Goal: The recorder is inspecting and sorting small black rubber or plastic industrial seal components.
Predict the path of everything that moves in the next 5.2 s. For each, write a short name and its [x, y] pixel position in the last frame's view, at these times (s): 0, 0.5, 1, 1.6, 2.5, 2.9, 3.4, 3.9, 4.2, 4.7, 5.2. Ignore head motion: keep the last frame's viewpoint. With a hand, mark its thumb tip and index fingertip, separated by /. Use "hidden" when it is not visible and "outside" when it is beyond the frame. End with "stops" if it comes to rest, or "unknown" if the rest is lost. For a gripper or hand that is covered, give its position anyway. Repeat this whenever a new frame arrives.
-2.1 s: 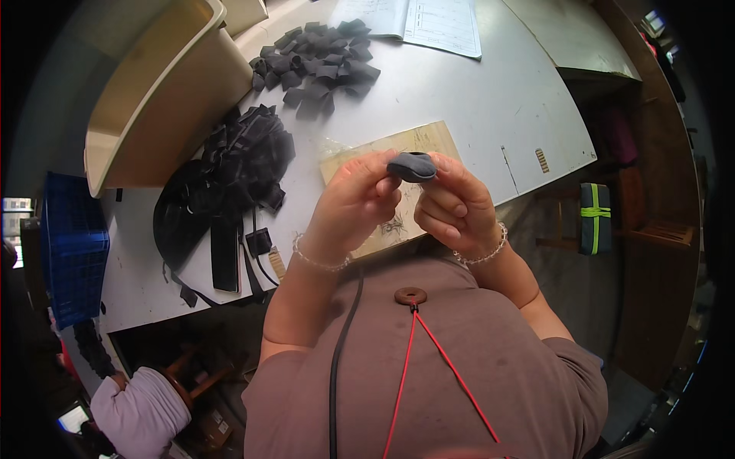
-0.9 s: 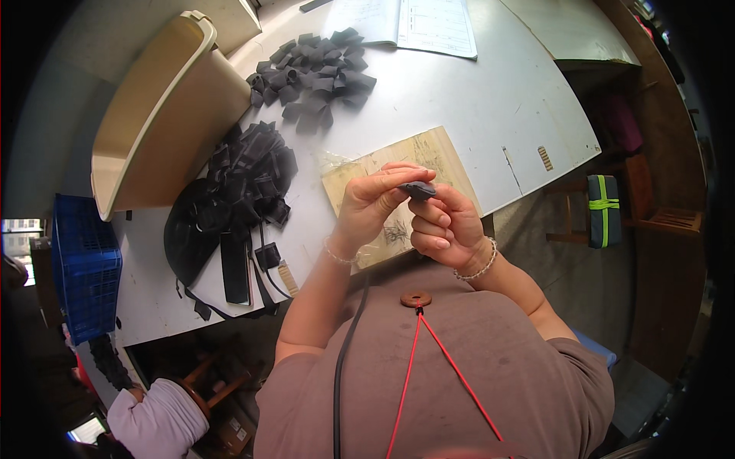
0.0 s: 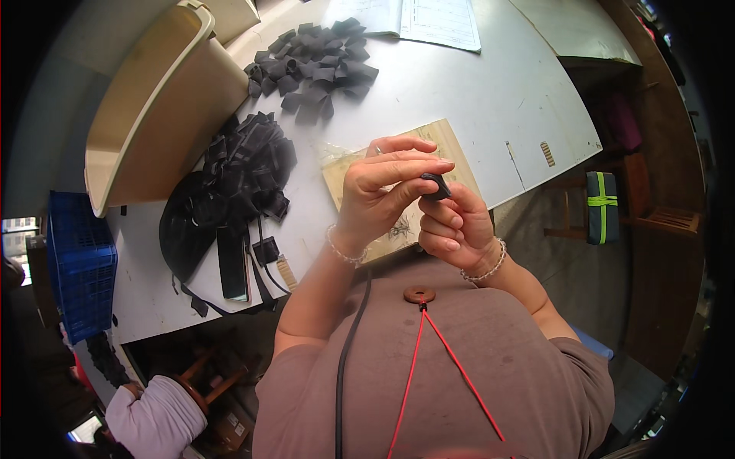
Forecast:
small black fabric pouch piece: [435, 186] [428, 190] [418, 185] [411, 185] [417, 191] [410, 191] [409, 190] [409, 188] [410, 193] [422, 193] [411, 191]
left hand: [436, 193]/[440, 166] [414, 186]/[435, 175] [391, 177]/[422, 166] [384, 176]/[411, 158] [400, 187]/[413, 172] [396, 186]/[408, 174] [411, 197]/[411, 180] [410, 191]/[421, 179] [393, 191]/[408, 179] [404, 190]/[420, 180] [402, 192]/[413, 178]
right hand: [445, 180]/[436, 193] [438, 182]/[436, 200] [434, 180]/[433, 197] [438, 174]/[427, 186] [436, 183]/[422, 194] [431, 188]/[419, 198] [426, 188]/[418, 193] [431, 185]/[423, 193] [425, 192]/[417, 200] [437, 187]/[430, 198] [429, 186]/[420, 199]

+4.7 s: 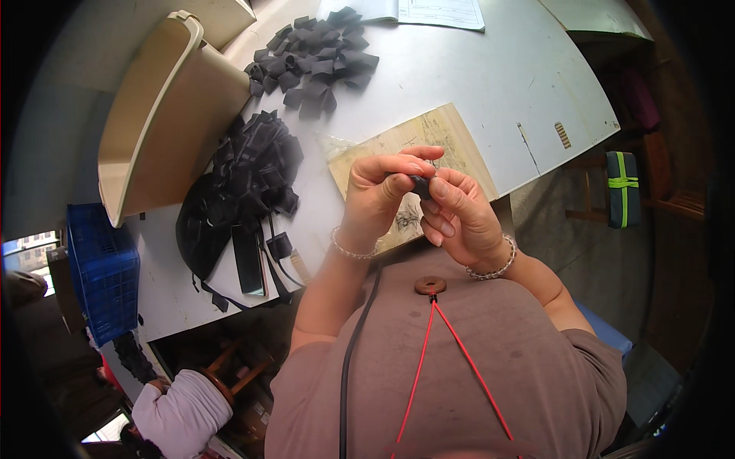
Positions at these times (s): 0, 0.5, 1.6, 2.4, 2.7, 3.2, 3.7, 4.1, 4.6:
small black fabric pouch piece: [420, 186] [409, 184] [437, 176] [404, 179] [391, 176] [392, 178] [399, 172] [397, 172] [405, 170]
left hand: [399, 185]/[417, 173] [398, 186]/[410, 171] [434, 181]/[431, 166] [386, 180]/[396, 165] [365, 178]/[381, 165] [396, 190]/[403, 167] [389, 176]/[405, 165] [395, 183]/[404, 167] [409, 175]/[405, 163]
right hand: [436, 179]/[431, 191] [428, 179]/[420, 192] [458, 174]/[454, 166] [418, 184]/[424, 170] [406, 181]/[409, 167] [409, 181]/[415, 169] [410, 181]/[419, 175] [414, 179]/[420, 172] [418, 178]/[421, 169]

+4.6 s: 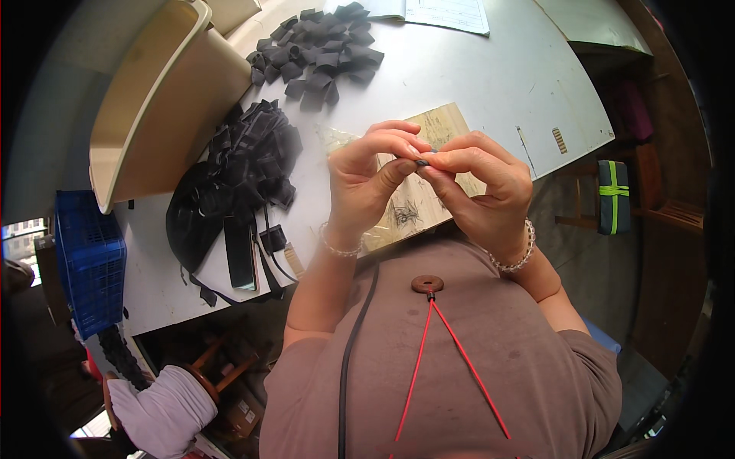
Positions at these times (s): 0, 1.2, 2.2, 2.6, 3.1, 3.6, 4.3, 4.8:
small black fabric pouch piece: [416, 162] [412, 163] [418, 168] [410, 167] [409, 165] [406, 165] [413, 94] hidden
left hand: [419, 167]/[415, 155] [410, 171]/[403, 160] [412, 176]/[398, 163] [409, 176]/[397, 158] [400, 170]/[391, 157] [399, 167]/[390, 154] [399, 83]/[392, 84] [284, 123]/[280, 114]
right hand: [428, 171]/[432, 161] [416, 172]/[418, 155] [420, 180]/[424, 165] [422, 175]/[425, 162] [420, 179]/[423, 159] [413, 174]/[422, 163] [429, 101]/[441, 85] [465, 137]/[469, 113]

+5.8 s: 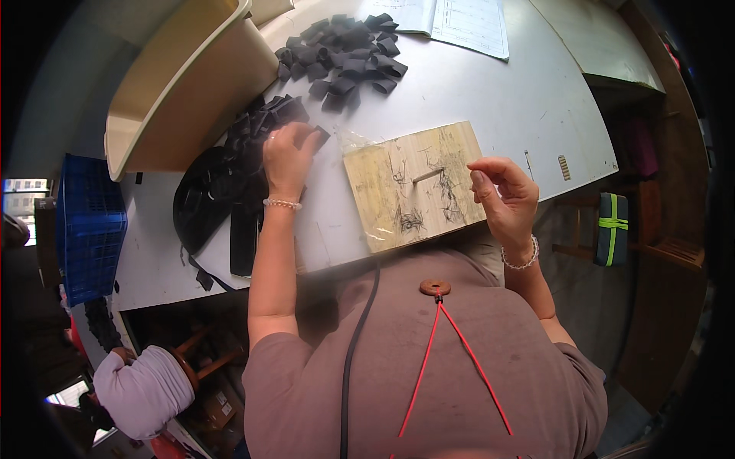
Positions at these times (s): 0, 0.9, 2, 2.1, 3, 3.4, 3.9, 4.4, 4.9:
small black fabric pouch piece: [316, 138] [460, 194] [449, 172] [448, 171] [452, 154] stops
small black fabric pouch piece: hidden hidden [381, 77] [379, 85] [443, 124] [458, 156] [445, 174] stops
left hand: [317, 137]/[309, 133] [350, 42]/[364, 20] [361, 75]/[379, 82] [358, 83]/[373, 90] [422, 147]/[420, 121] [426, 170]/[428, 125] [441, 181]/[444, 158] [448, 187]/[450, 167] [450, 185]/[451, 163]
right hand: [472, 174]/[470, 168] [466, 195]/[468, 190] [457, 173]/[458, 171] [457, 172]/[459, 169] [459, 140]/[456, 127] [482, 160]/[479, 146] [457, 181]/[459, 173] [452, 186]/[457, 181] [451, 184]/[458, 181]

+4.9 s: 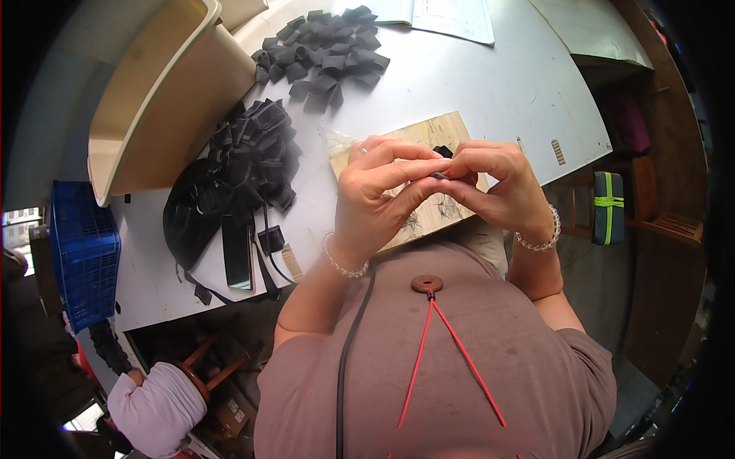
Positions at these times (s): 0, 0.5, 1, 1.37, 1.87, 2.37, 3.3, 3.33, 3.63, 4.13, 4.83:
small black fabric pouch piece: [442, 154] [442, 154] [442, 154] [442, 154] [442, 154] [444, 165] [479, 208] [476, 207] [460, 204] [465, 209] [446, 224]
small black fabric pouch piece: [439, 176] [438, 173] [425, 179] [426, 176] [428, 174] [338, 49] [391, 84] stops
left hand: [442, 185]/[442, 163] [443, 185]/[442, 163] [443, 182]/[443, 169] [441, 180]/[439, 167] [434, 181]/[433, 166] [322, 41]/[328, 44] [445, 219]/[455, 204] [443, 217]/[450, 202] [453, 213]/[453, 204] [449, 209]/[451, 191] [423, 207]/[427, 193]
right hand: [444, 184]/[450, 180] [441, 183]/[450, 180] [441, 183]/[450, 181] [441, 182]/[451, 182] [433, 183]/[442, 180] [447, 157]/[459, 157] [473, 216]/[492, 198] [477, 213]/[501, 198] [457, 210]/[472, 205] [464, 201]/[466, 184] [446, 224]/[445, 223]

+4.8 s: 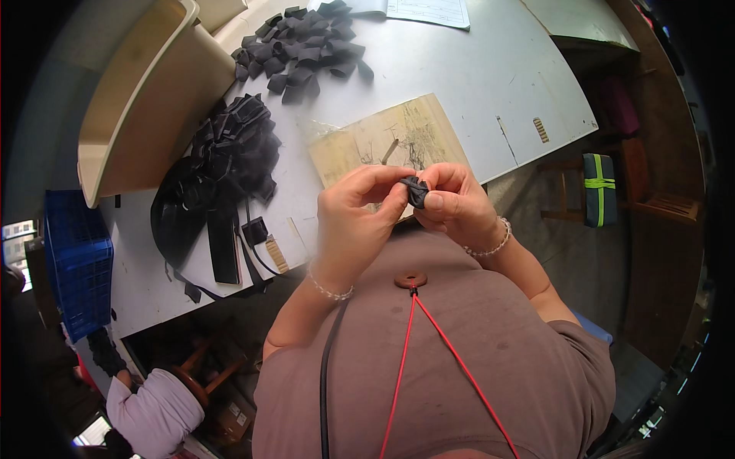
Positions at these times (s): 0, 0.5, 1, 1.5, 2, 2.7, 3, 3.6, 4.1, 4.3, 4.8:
small black fabric pouch piece: [415, 192] [409, 199] [398, 183] [400, 189] [383, 190] [377, 201] [384, 216] [402, 139] [396, 142] [423, 149] [406, 155]
left hand: [398, 184]/[401, 169] [405, 207]/[405, 199] [388, 189]/[391, 172] [393, 199]/[394, 181] [377, 184]/[375, 165] [361, 205]/[386, 213] [371, 188]/[381, 207] [369, 131]/[385, 146] [367, 133]/[384, 144] [387, 135]/[398, 133] [396, 155]/[411, 140]
right hand: [421, 199]/[420, 199] [419, 193]/[419, 185] [404, 189]/[406, 185] [406, 190]/[409, 180] [394, 202]/[392, 191] [403, 196]/[391, 202] [430, 207]/[410, 224] [428, 128]/[420, 151] [424, 135]/[410, 153] [440, 137]/[431, 153] [419, 146]/[408, 160]

